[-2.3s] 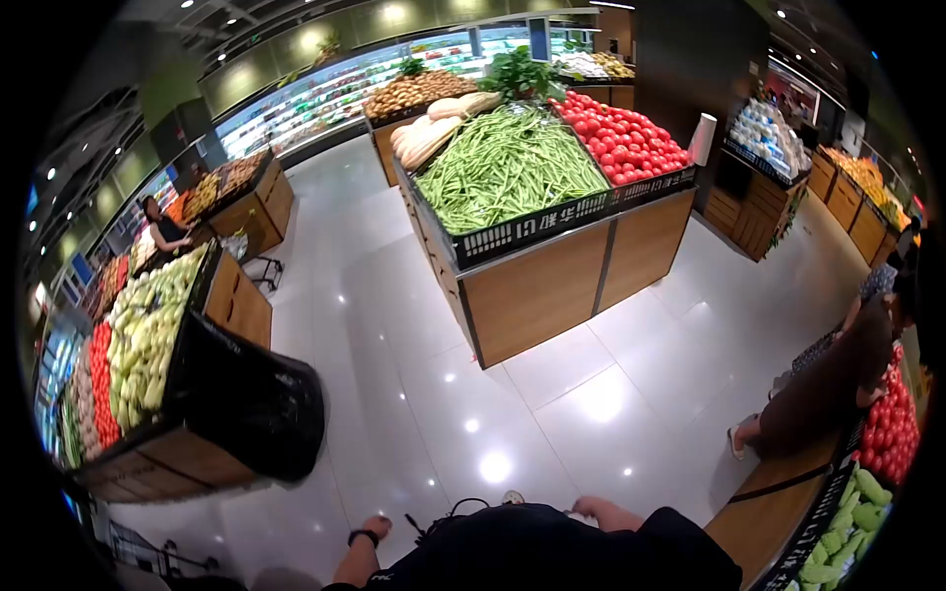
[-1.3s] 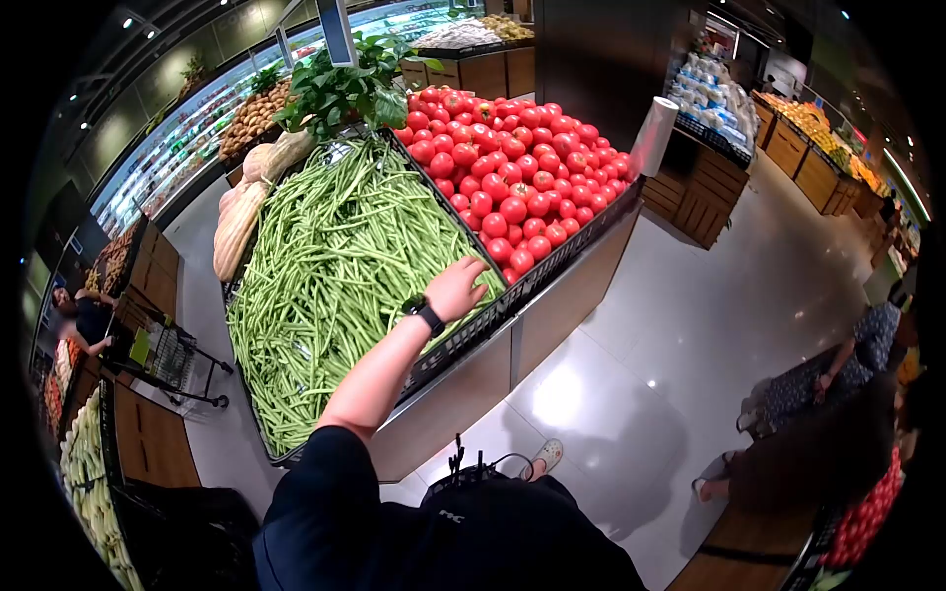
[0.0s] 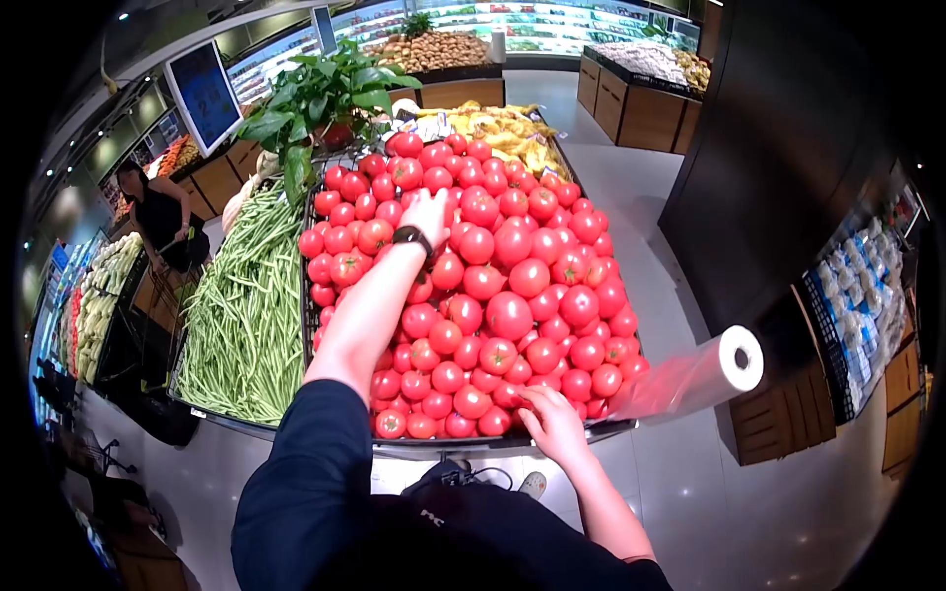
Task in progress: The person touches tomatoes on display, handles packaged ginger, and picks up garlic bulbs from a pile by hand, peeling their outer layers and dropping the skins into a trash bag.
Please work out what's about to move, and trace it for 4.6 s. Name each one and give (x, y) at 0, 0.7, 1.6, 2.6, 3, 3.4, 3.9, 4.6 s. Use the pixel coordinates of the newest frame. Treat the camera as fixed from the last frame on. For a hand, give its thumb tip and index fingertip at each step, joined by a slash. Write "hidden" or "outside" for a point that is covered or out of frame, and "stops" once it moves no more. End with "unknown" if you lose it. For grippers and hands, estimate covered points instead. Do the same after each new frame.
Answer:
large red tomato: (508, 315) (508, 315) (511, 309) (504, 316) (495, 330) (494, 337) (496, 337) (506, 333)
left hand: (448, 225)/(444, 197) (445, 236)/(434, 207) (504, 332)/(503, 290) (510, 339)/(496, 289) (429, 210)/(417, 184) (416, 176)/(402, 150) stops
right hand: (523, 415)/(525, 396) (496, 327)/(517, 290) (548, 317)/(554, 308) (530, 322)/(528, 302) (506, 286)/(511, 272) (486, 357)/(497, 320) (492, 361)/(501, 316) (514, 251)/(517, 235)

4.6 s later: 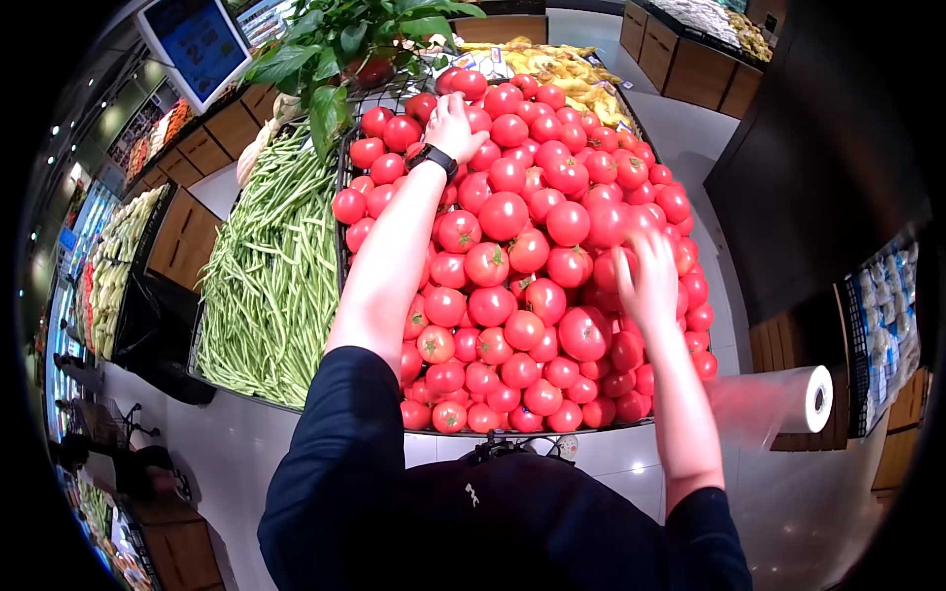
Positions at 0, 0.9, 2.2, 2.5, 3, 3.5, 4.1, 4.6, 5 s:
left hand: (477, 134)/(458, 98) (420, 247)/(395, 212) (429, 246)/(419, 217) (468, 276)/(459, 239) (490, 284)/(497, 261) (490, 285)/(482, 249) (490, 286)/(486, 255) (490, 302)/(483, 264) (487, 305)/(481, 265)
right hand: (618, 256)/(623, 237) (567, 164)/(574, 135) (590, 176)/(588, 147) (588, 169)/(609, 145) (551, 224)/(556, 204) (536, 262)/(524, 237) (545, 238)/(550, 235) (646, 261)/(668, 230) (651, 258)/(672, 239)

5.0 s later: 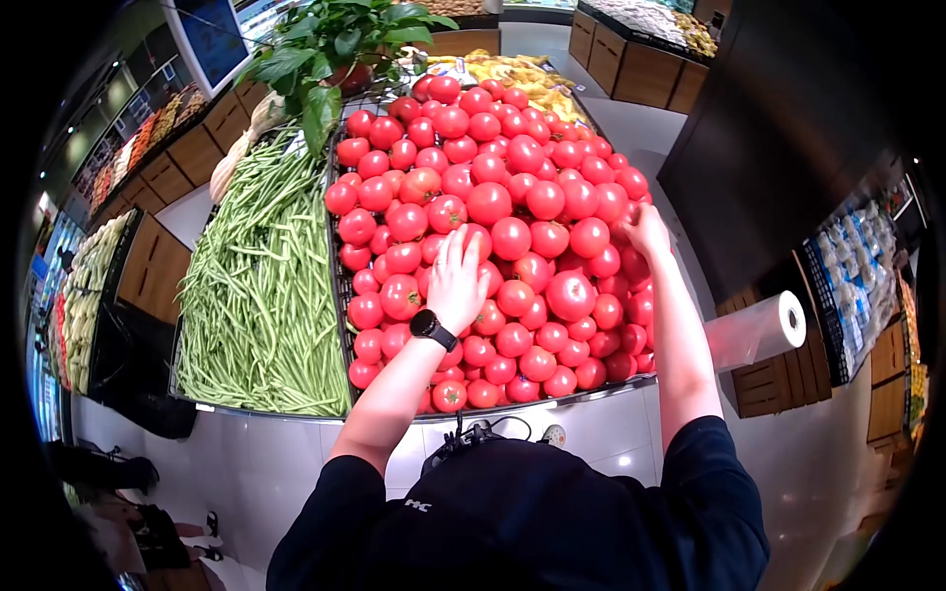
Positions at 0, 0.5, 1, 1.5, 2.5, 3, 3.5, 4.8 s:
red tomato: (628, 219) (631, 313) hidden hidden hidden hidden hidden hidden
left hand: (481, 273)/(475, 235) (527, 274)/(522, 242) (744, 443)/(752, 432) (754, 361)/(753, 349) (713, 275)/(700, 282) (677, 262)/(670, 263) (657, 158)/(651, 162) (609, 136)/(598, 128)
right hand: (618, 227)/(635, 209) (637, 312)/(641, 298) (716, 478)/(718, 468) (768, 385)/(767, 375) (723, 239)/(721, 240) (634, 137)/(630, 133) (559, 123)/(548, 109) (560, 121)/(548, 108)

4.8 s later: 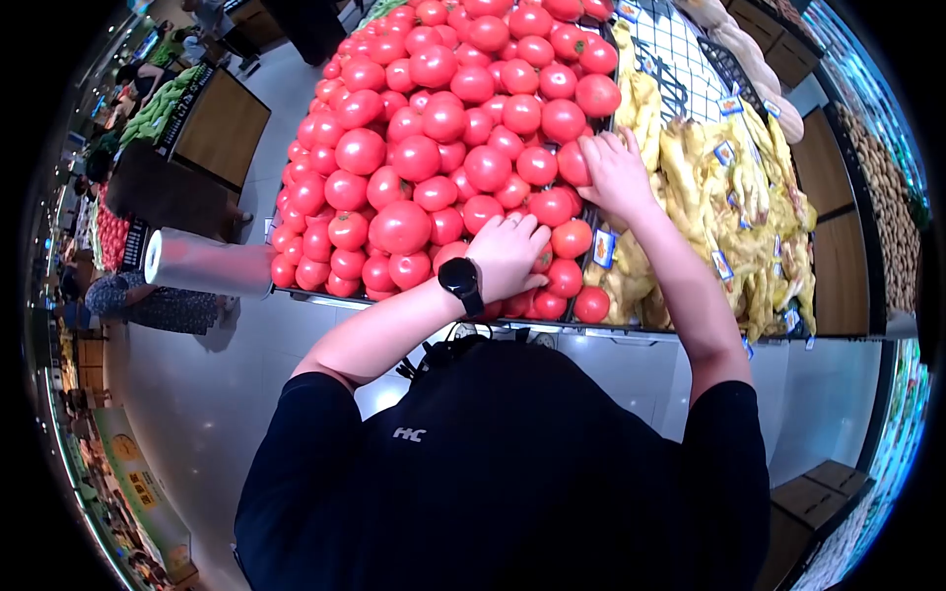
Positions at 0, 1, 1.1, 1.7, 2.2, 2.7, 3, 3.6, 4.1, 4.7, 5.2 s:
red tomato: (591, 304) (586, 301) (588, 301) (598, 247) (578, 168) stops
red tomato: (562, 3) (562, 3) (562, 3) (562, 3) (562, 3) (562, 3) (562, 3) (518, 13) (557, 19) hidden hidden
left hand: (540, 265)/(544, 228) (538, 279)/(540, 238) (538, 279)/(543, 243) (534, 273)/(545, 244) (515, 267)/(517, 227) (522, 262)/(529, 217) stops
right hand: (584, 185)/(584, 140) (579, 314)/(594, 288) (581, 316)/(596, 290) (610, 248)/(596, 224) (526, 190)/(534, 158) (560, 47)/(567, 17) (564, 24)/(573, 7) (509, 26)/outside (538, 7)/outside (531, 1)/outside (512, 27)/(530, 6)

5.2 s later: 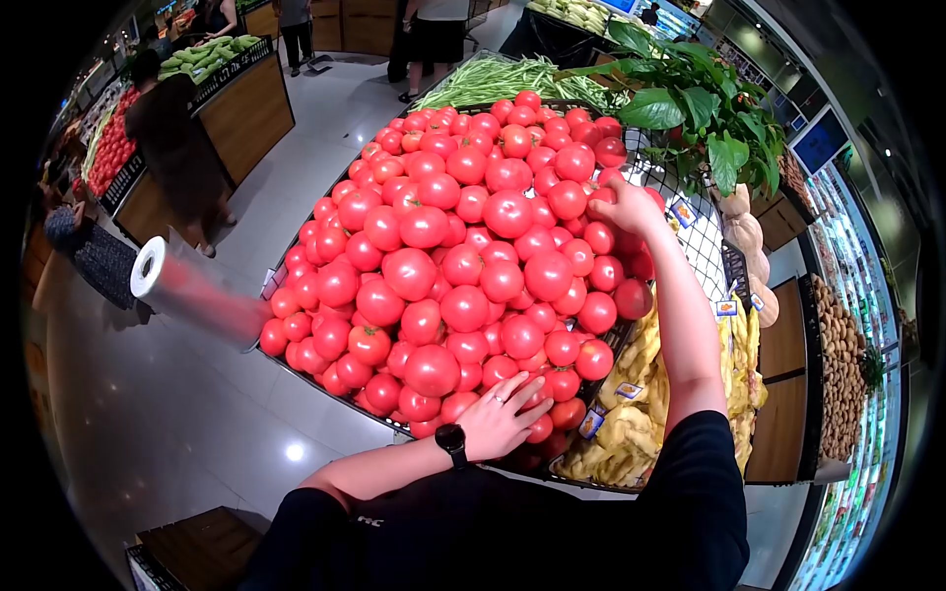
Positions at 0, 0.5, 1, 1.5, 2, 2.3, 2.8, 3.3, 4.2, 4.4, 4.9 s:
left hand: (529, 430)/(549, 401) (528, 429)/(547, 400) (526, 430)/(543, 402) (511, 435)/(525, 402) (364, 368)/(350, 335) (320, 355)/(309, 325) (389, 200)/(379, 185) (427, 205)/(413, 171) (417, 199)/(413, 179) (415, 199)/(414, 180) (444, 197)/(443, 170)
right hand: (593, 206)/(613, 186) (580, 168)/(592, 142) (534, 150)/(550, 120) (511, 143)/(516, 117) (502, 133)/(516, 125) (506, 128)/(507, 117) (419, 197)/(440, 166) (478, 159)/(497, 147) (436, 192)/(450, 162) (437, 184)/(444, 177) (640, 456)/(644, 446)

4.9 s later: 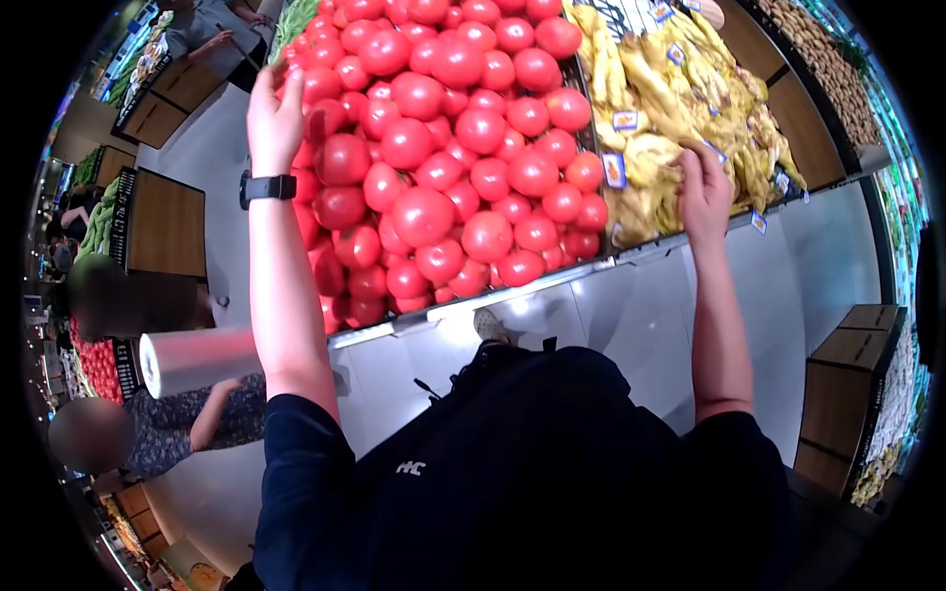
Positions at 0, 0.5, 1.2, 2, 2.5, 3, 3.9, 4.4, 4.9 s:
wooden cabinet door: hidden (694, 295) (655, 263) (659, 293) (665, 315) (664, 268) hidden hidden hidden
wooden cabinet door: hidden (687, 232) (687, 232) (711, 253) (722, 264) (706, 252) hidden hidden hidden
packaged ginger with tag: hidden hidden (758, 187) (758, 187) (758, 187) (758, 187) (757, 195) (804, 172) (843, 204)
left hand: (303, 76)/(289, 64) (682, 332)/(686, 314) (673, 274)/(665, 259) (668, 318)/(657, 304) (667, 339)/(652, 332) (684, 288)/(674, 273) (728, 291)/(719, 283) (808, 194)/(802, 195) (864, 206)/(856, 202)
right hand: (678, 156)/(674, 146) (678, 407)/(681, 393) (729, 302)/(732, 289) (736, 297)/(733, 288) (756, 307)/(758, 292) (715, 296)/(721, 277) (778, 194)/(779, 184) (829, 195)/(829, 190) (856, 257)/(859, 250)

